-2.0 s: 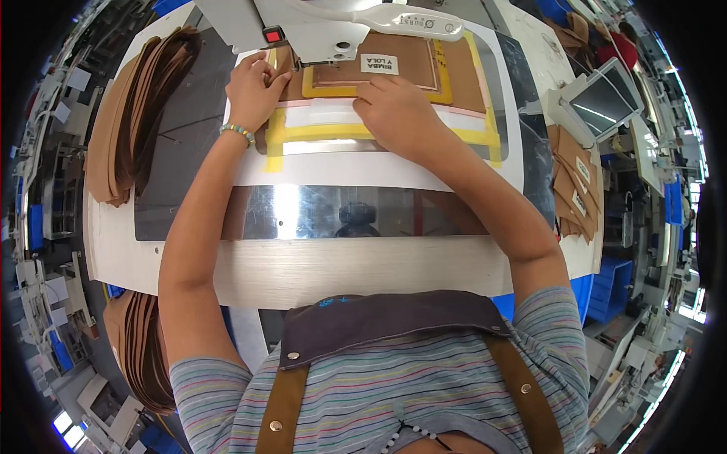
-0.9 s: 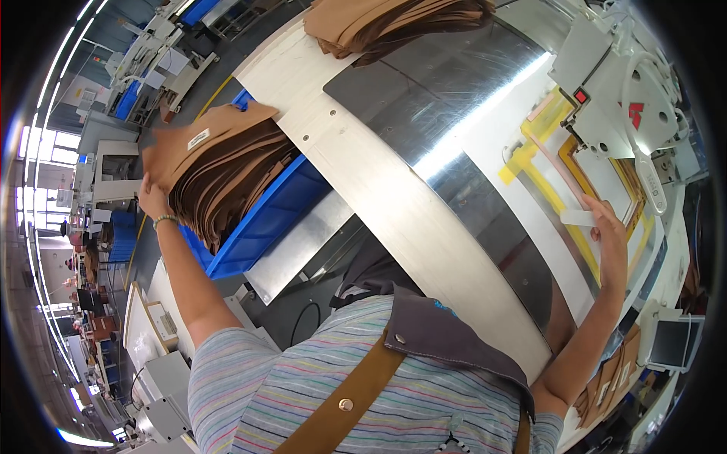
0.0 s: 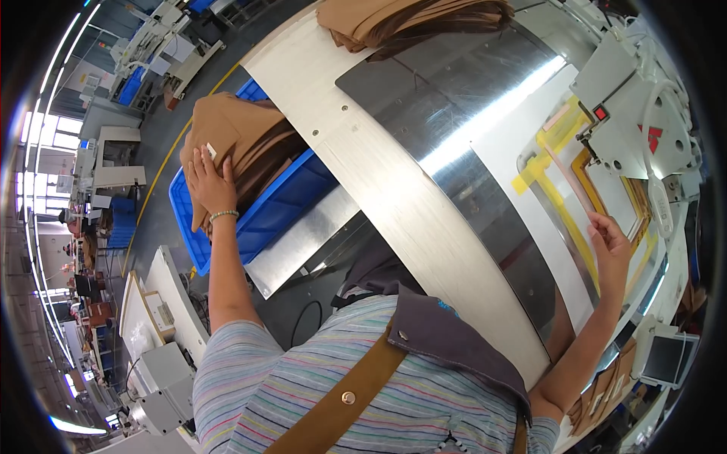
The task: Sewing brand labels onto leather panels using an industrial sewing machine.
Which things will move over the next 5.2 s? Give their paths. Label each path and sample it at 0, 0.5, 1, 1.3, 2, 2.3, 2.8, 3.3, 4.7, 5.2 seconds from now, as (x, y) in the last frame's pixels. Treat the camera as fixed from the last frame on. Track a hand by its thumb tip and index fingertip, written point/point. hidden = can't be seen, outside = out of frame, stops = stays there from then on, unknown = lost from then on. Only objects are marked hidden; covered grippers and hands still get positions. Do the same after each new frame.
brown leather panel with labeled pocket: (218, 145) (244, 121) (256, 119) (273, 117) stops
plain brown leather panel: (354, 16) (354, 16) (354, 16) (354, 16) (354, 16) (354, 16) (354, 16) (354, 16) (464, 76) (481, 93)
thin white backing strip: hidden hidden hidden (592, 180) (603, 198) (600, 198) (598, 193) (610, 199) stops
left hand: (227, 156)/(205, 145) (231, 122)/(216, 116) (272, 57)/(269, 44) (517, 147)/(533, 128) (550, 196)/(563, 161) unknown
right hand: (592, 229)/(591, 216) (596, 228)/(594, 219) (639, 209)/(639, 204) (602, 196)/(602, 191) (622, 215)/(621, 212) (617, 242)/(618, 238) (623, 237)/(621, 241) (595, 179)/(590, 174) (605, 230)/(607, 218) (544, 183)/(544, 177)

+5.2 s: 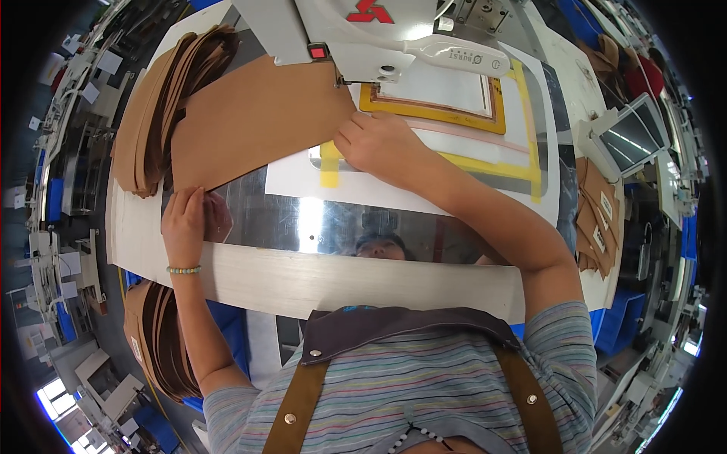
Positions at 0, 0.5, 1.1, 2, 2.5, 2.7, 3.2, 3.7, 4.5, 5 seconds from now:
plain brown leather panel: (261, 119) (311, 98) (266, 107) (264, 105) (280, 100) (319, 96) (434, 90) (443, 91) (434, 90) (432, 88)
left hand: (198, 200)/(199, 188) (220, 145)/(228, 126) (178, 164)/(181, 152) (180, 168)/(178, 164) (185, 160)/(187, 153) (208, 140)/(211, 132) (317, 114)/(331, 102) (323, 134)/(331, 108) (328, 139)/(331, 111) (321, 137)/(327, 109)
right hand: (357, 147)/(351, 143) (428, 144)/(426, 139) (427, 121)/(420, 113) (357, 134)/(357, 130) (374, 138)/(374, 137) (414, 139)/(415, 137) (525, 149)/(524, 144) (513, 170)/(521, 143) stops

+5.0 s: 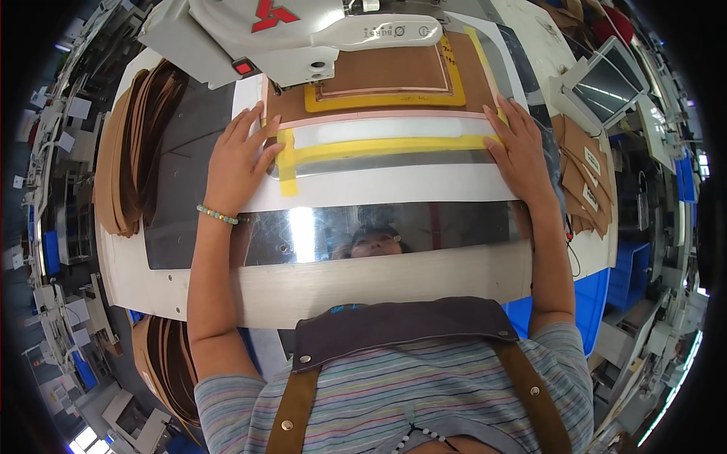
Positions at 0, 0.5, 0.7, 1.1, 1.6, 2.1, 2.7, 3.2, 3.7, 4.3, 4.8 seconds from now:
plain brown leather panel: (381, 74) (402, 68) stops
small leather pocket piece with white label: (586, 153) (586, 153) (589, 157) (590, 138) (378, 63) (369, 68) (365, 66) (356, 67) (370, 66) stops
left hand: (278, 146)/(278, 118) (263, 143)/(268, 117) (263, 142)/(269, 115) (249, 145)/(250, 117) (281, 107)/(282, 91) (301, 91)/(312, 79) (312, 76)/(320, 57) (306, 67)/(306, 56) (304, 68)/(315, 56) (306, 68)/(317, 54) (294, 74)/(305, 61)
right hand: (489, 140)/(488, 110) (522, 125)/(527, 102) (595, 142)/(598, 135) (593, 135)/(595, 139) (380, 54)/(368, 47) (362, 88)/(340, 83) (354, 79)/(338, 72) (360, 77)/(343, 70) (351, 93)/(332, 91) (352, 95)/(330, 92) (353, 95)/(325, 101)

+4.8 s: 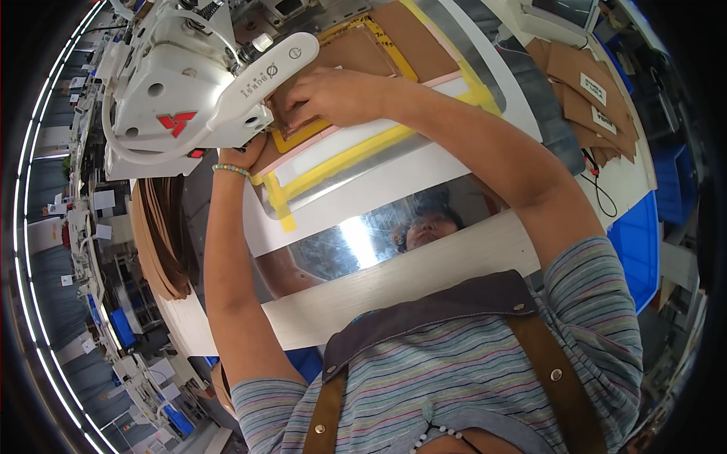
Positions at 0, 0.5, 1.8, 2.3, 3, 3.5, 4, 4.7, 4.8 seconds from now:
small leather pocket piece with white label: (327, 77) (326, 74) (352, 119) (355, 120) (358, 122) (349, 125) (324, 136) (289, 153) (285, 156)
left hand: (264, 114)/(268, 98) (263, 122)/(263, 103) (256, 195)/(259, 178) (291, 185)/(297, 160) (311, 174)/(313, 141) (329, 160)/(333, 132) (330, 164)/(331, 134) (307, 165)/(305, 137) (303, 165)/(301, 138)
right hand: (315, 114)/(295, 130) (312, 112)/(292, 128) (326, 121)/(302, 130) (420, 91)/(396, 79) (416, 94)/(389, 81) (402, 94)/(374, 87) (371, 104)/(342, 104) (333, 125)/(308, 124) (331, 129)/(304, 129)

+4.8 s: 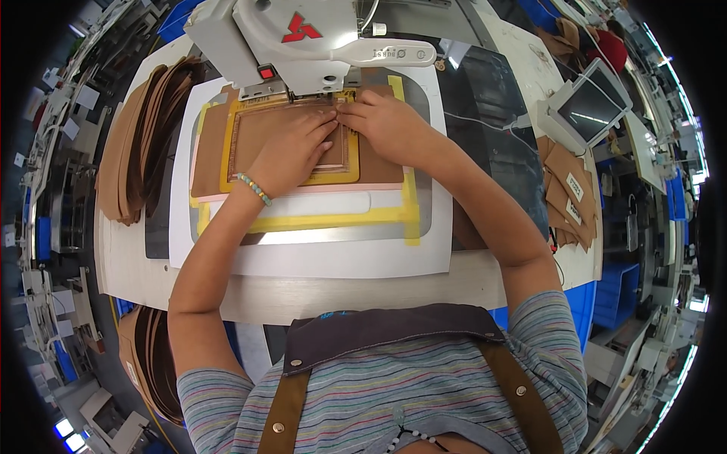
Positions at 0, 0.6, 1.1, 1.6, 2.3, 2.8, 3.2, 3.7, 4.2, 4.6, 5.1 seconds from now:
plain brown leather panel: (293, 138) (293, 138) (293, 138) (293, 138) (293, 138) (293, 138) (293, 138) (293, 138) (386, 96) (215, 124) (123, 352)
small leather pocket piece with white label: (291, 136) (282, 133) (282, 134) (281, 125) (271, 109) (286, 95) (286, 95) (286, 95) (381, 87) (239, 101) (128, 351)
thin white backing strip: (303, 204) (303, 204) (303, 204) (303, 204) (303, 204) (303, 204) (303, 204) (335, 176) (367, 148) (353, 141) (372, 151)
left hand: (325, 145)/(336, 122) (291, 179)/(303, 149) (302, 185)/(319, 157) (304, 174)/(318, 147) (299, 130)/(314, 110) (263, 111)/(271, 100) (213, 114)/(204, 99) (227, 106)/(220, 95) (293, 96)/(290, 92) (157, 130)/(148, 137) (124, 397)/(111, 390)
right hand: (364, 128)/(342, 117) (362, 162)/(330, 155) (357, 181)/(331, 171) (361, 172)/(337, 158) (544, 106)/(554, 99) (414, 108)/(413, 91) (384, 153)/(368, 126) (301, 160)/(302, 155) (367, 150)/(367, 135) (373, 138)/(377, 134) (383, 130)/(380, 123)

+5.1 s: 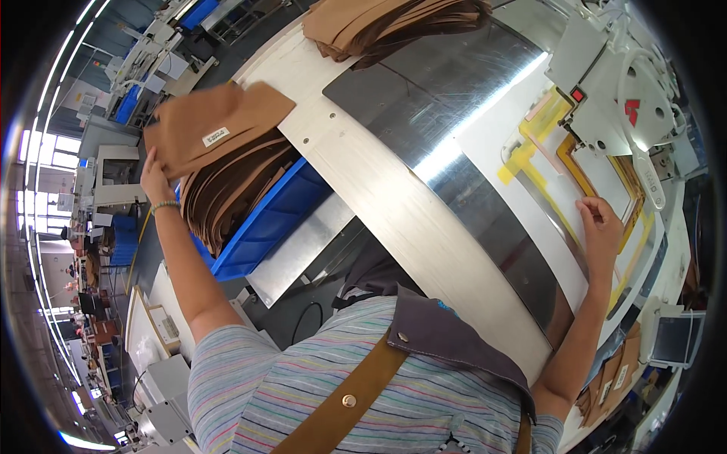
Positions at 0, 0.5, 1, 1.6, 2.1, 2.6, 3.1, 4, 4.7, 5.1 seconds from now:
plain brown leather panel: (216, 128) (254, 118) stops
thin white backing strip: (574, 213) (603, 190) (589, 169) (589, 166) (601, 181) (595, 177) (597, 181) (599, 179) (611, 194) (598, 183)
left hand: (161, 163)/(156, 147) (180, 136)/(158, 132) (524, 161)/(535, 142) (543, 182)/(552, 149) (540, 173)/(546, 145) (541, 173)/(546, 145) (543, 176)/(551, 149) (542, 175)/(550, 147) (550, 182)/(556, 154) outside
right hand: (583, 207)/(584, 200) (604, 199)/(602, 196) (589, 181)/(592, 190) (587, 176)/(590, 177) (612, 226)/(614, 224) (617, 220)/(616, 223) (617, 219)/(614, 221) (617, 220)/(612, 222) (580, 156)/(574, 152) (625, 227)/(621, 214)

